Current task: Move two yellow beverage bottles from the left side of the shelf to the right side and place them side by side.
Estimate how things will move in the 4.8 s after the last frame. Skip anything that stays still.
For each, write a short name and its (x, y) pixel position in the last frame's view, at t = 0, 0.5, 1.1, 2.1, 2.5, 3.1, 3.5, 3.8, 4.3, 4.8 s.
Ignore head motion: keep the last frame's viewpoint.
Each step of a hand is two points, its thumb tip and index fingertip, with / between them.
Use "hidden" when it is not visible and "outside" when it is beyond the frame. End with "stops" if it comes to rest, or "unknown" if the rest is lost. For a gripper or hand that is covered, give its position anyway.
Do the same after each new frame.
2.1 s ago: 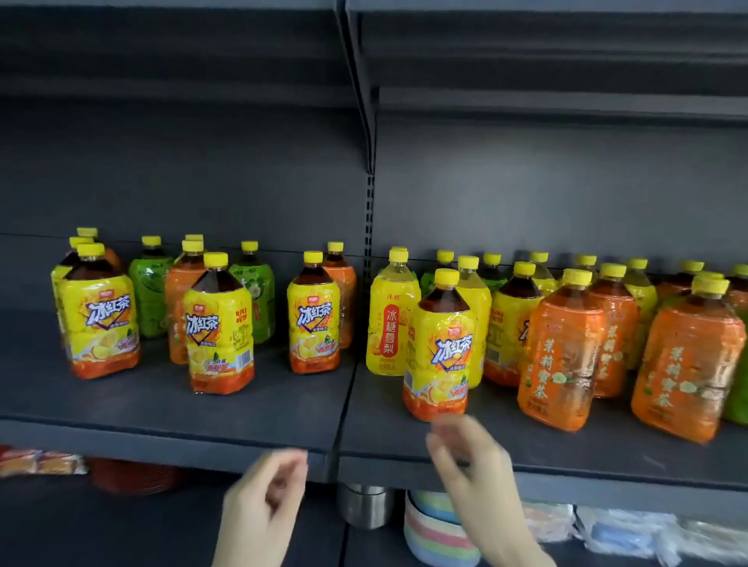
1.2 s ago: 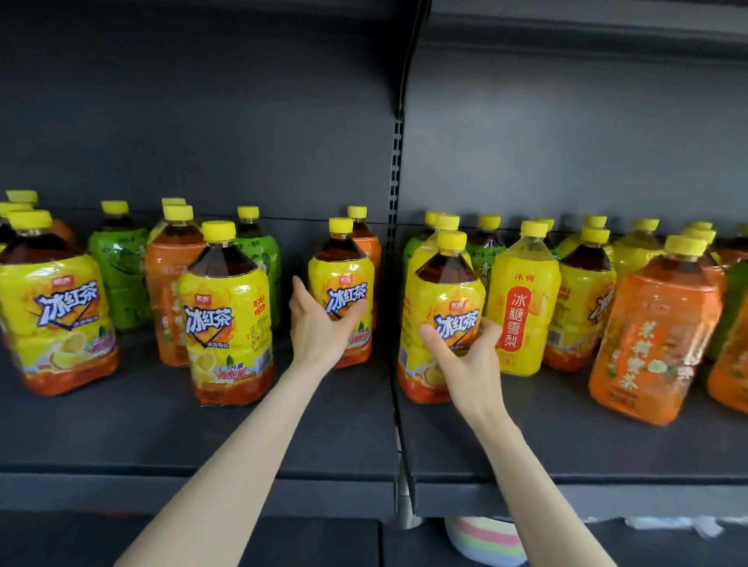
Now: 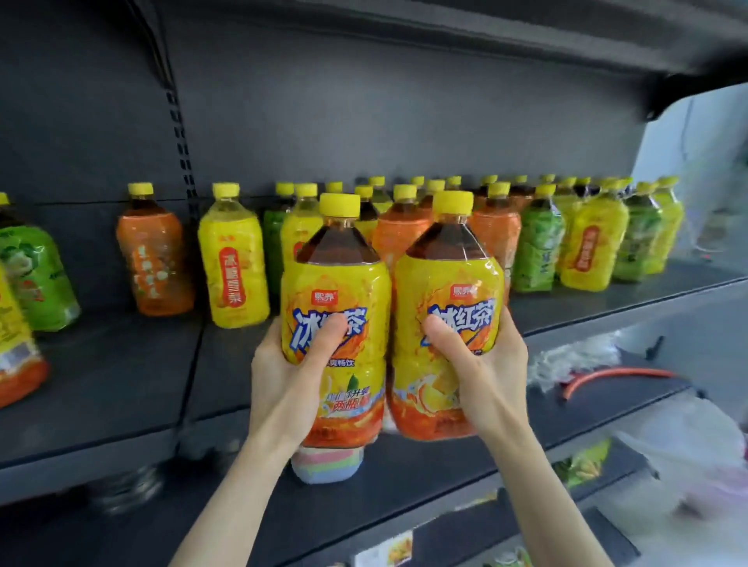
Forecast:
yellow-label iced tea bottle: (335, 330) (744, 325) outside (736, 223) (701, 224) (660, 220) (654, 219) (658, 218) (676, 199) (676, 199)
yellow-label iced tea bottle: (445, 325) outside outside outside (743, 227) (729, 226) (725, 226) (725, 226) (695, 225) (682, 226)
left hand: (352, 319)/(331, 301) (747, 314)/(687, 302) outside (746, 213)/(721, 207) (720, 217)/(674, 214) (675, 215)/(643, 219) (669, 215)/(642, 219) (670, 212)/(639, 221) (707, 210)/(668, 208) (699, 210)/(665, 204)
right hand: (426, 327)/(446, 306) outside outside outside (741, 222)/(739, 222) (727, 220)/(730, 220) (726, 221)/(723, 219) (725, 223)/(727, 220) (712, 222)/(694, 218) (698, 241)/(680, 220)

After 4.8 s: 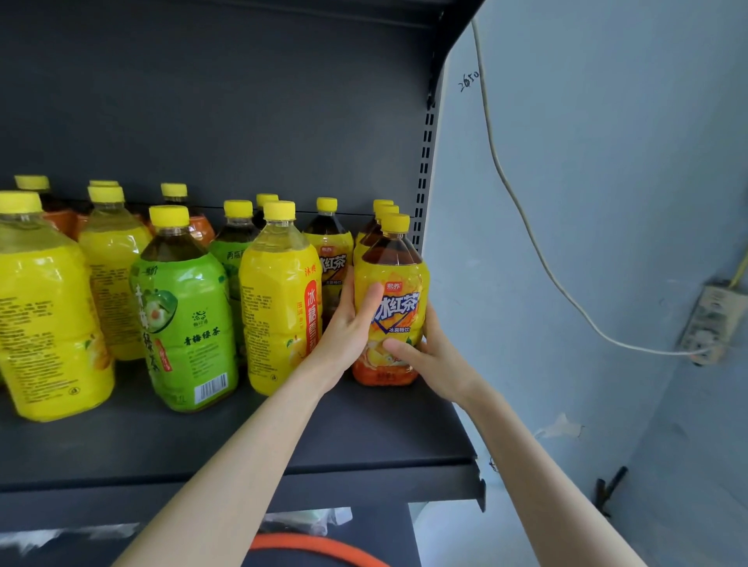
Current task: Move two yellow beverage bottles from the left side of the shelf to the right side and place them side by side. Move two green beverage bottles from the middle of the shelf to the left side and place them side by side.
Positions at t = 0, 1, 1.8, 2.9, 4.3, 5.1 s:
green plum tea bottle: (185, 316) (185, 316) (185, 316) (117, 319) (69, 320) (71, 347)
green plum tea bottle: (233, 257) (233, 257) (233, 257) (233, 257) (249, 285) (197, 341)
left hand: (377, 280)/(360, 257) (385, 284)/(379, 272) (187, 310)/(149, 288) (126, 295)/(56, 253) (80, 293)/outside (55, 329)/(32, 289)
right hand: (385, 343)/(402, 292) (383, 337)/(416, 284) (290, 309)/(302, 286) (163, 295)/(253, 275) (218, 260)/(258, 273) (170, 319)/(203, 308)

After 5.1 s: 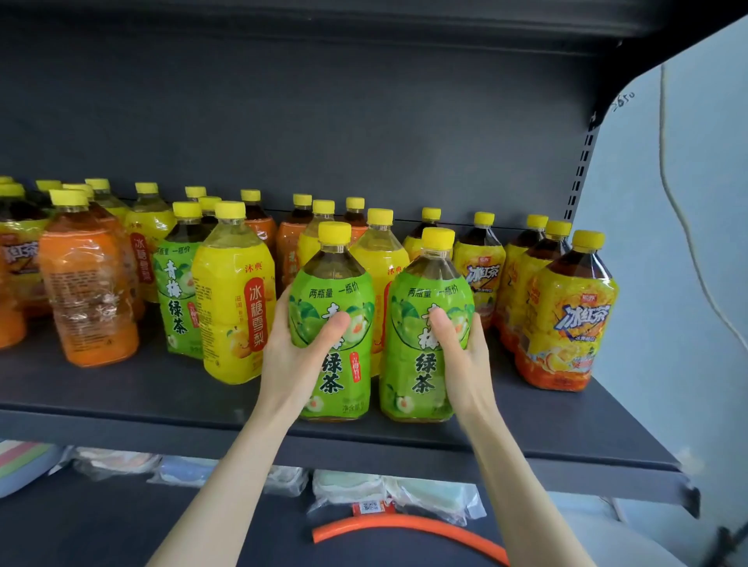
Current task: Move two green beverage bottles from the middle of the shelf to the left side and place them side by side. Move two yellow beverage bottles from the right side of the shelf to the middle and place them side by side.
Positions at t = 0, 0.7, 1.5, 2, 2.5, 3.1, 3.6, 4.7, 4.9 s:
green plum tea bottle: (331, 327) (109, 353) outside outside outside outside outside outside outside
green plum tea bottle: (427, 331) (297, 335) outside outside outside outside outside outside outside
left hand: (354, 312)/(313, 280) (105, 324)/(107, 301) outside outside outside outside outside outside outside
right hand: (423, 311)/(439, 304) (222, 324)/(315, 279) outside outside outside outside outside outside outside

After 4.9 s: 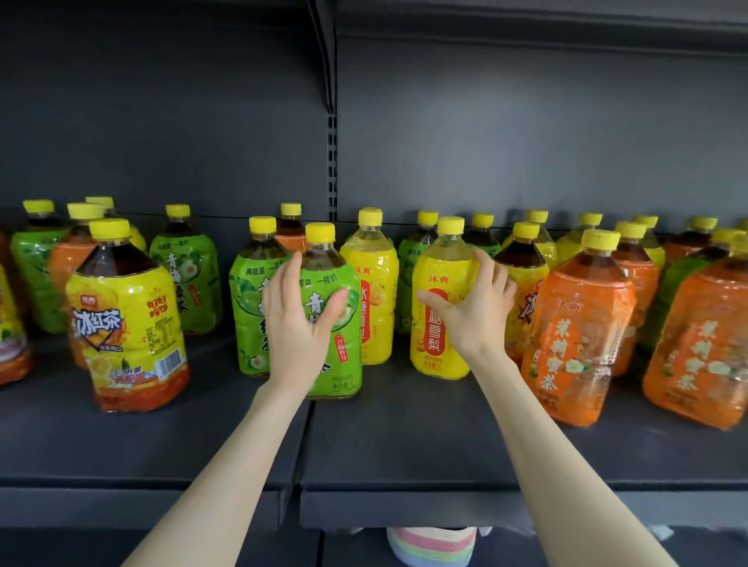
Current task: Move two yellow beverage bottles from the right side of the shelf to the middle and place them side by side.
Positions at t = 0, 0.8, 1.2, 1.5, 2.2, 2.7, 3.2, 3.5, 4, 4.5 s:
green plum tea bottle: (325, 317) (299, 317) stops
yellow pear drink bottle: (372, 290) (372, 290) (377, 292) (397, 304) (401, 354) (439, 383) outside outside outside (741, 341)
yellow pear drink bottle: (444, 302) (450, 318) (464, 318) (474, 322) (501, 354) (586, 411) outside outside outside outside
left hand: (343, 284)/(298, 250) (377, 259)/(363, 231) (401, 224)/(364, 213) (435, 238)/(393, 236) (432, 338)/(402, 304) (477, 384)/(446, 355) outside outside outside outside/(728, 310)
right hand: (418, 286)/(473, 246) (431, 299)/(486, 260) (453, 302)/(497, 262) (467, 304)/(506, 263) (495, 341)/(500, 313) (594, 395)/(581, 350) outside outside outside outside

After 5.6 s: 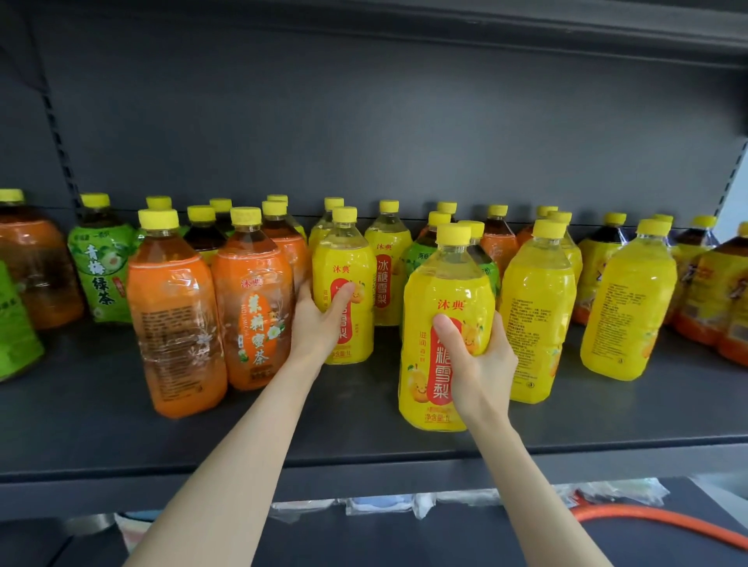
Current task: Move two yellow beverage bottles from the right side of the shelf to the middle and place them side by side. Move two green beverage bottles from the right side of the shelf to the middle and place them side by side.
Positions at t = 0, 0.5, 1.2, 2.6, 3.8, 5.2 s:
yellow pear drink bottle: (344, 290) (335, 285) (338, 281) (342, 240) stops
yellow pear drink bottle: (446, 334) (438, 334) (438, 335) (334, 301) stops
green plum tea bottle: (421, 251) (421, 251) (421, 251) (421, 251) (421, 251) (435, 282)
green plum tea bottle: (482, 267) (482, 267) (482, 267) (482, 267) (482, 267) (477, 330)
left hand: (347, 280)/(320, 266) (334, 275)/(311, 263) (336, 291)/(306, 274) (313, 272)/(308, 254) (372, 293)/(377, 293) (452, 223)/(427, 211)
right hand: (442, 317)/(461, 294) (434, 317)/(452, 296) (434, 317)/(455, 294) (340, 326)/(360, 291) (452, 288)/(450, 276) (497, 246)/(513, 222)

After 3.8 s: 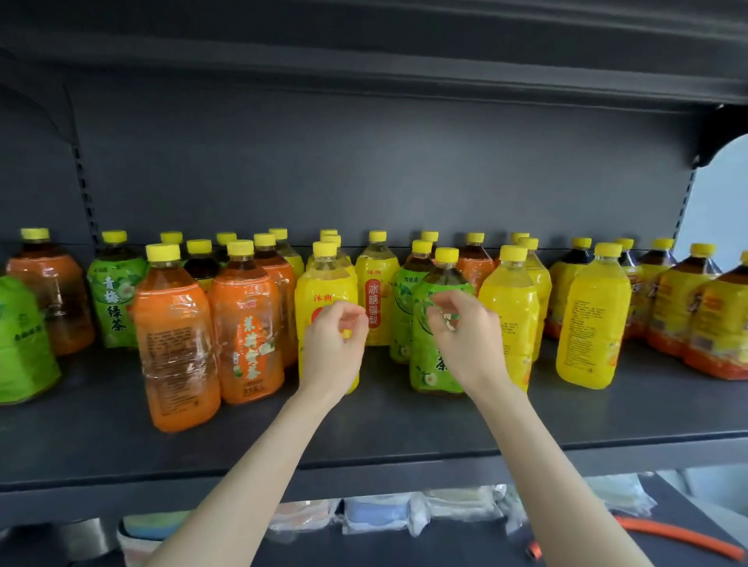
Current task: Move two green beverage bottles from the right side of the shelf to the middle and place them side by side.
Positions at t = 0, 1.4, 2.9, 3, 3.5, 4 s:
green plum tea bottle: (410, 304) (419, 299) (421, 350) (424, 354) (299, 429) outside
green plum tea bottle: (441, 325) (456, 344) (474, 350) (474, 349) (415, 371) (115, 416)
left hand: (362, 311)/(367, 311) (434, 249)/(412, 239) (425, 345)/(390, 323) (421, 347)/(391, 327) (327, 368)/(302, 346) outside
right hand: (431, 305)/(430, 295) (468, 268)/(483, 247) (464, 348)/(503, 316) (470, 343)/(508, 316) (413, 370)/(432, 335) (8, 426)/(146, 361)

